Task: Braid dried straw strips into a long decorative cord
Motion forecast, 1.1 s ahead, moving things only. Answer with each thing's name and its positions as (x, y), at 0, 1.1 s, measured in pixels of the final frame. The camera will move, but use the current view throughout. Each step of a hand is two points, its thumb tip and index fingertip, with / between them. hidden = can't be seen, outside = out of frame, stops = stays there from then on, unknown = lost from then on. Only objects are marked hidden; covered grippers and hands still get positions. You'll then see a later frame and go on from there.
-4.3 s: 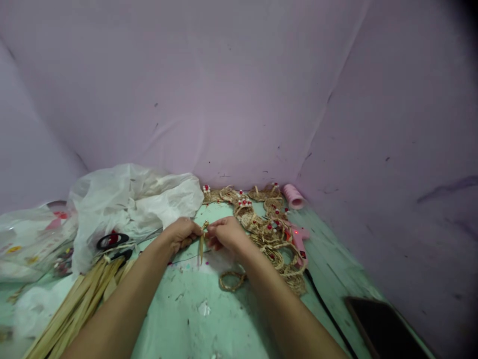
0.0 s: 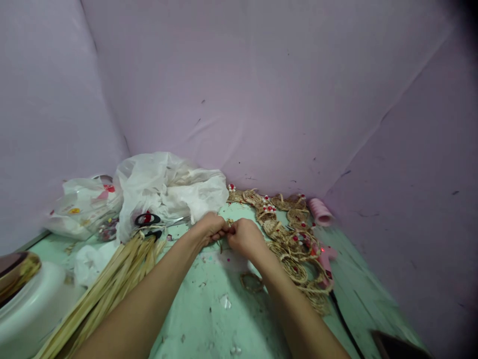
left hand: (228, 231)/(226, 231) (194, 216)/(194, 219)

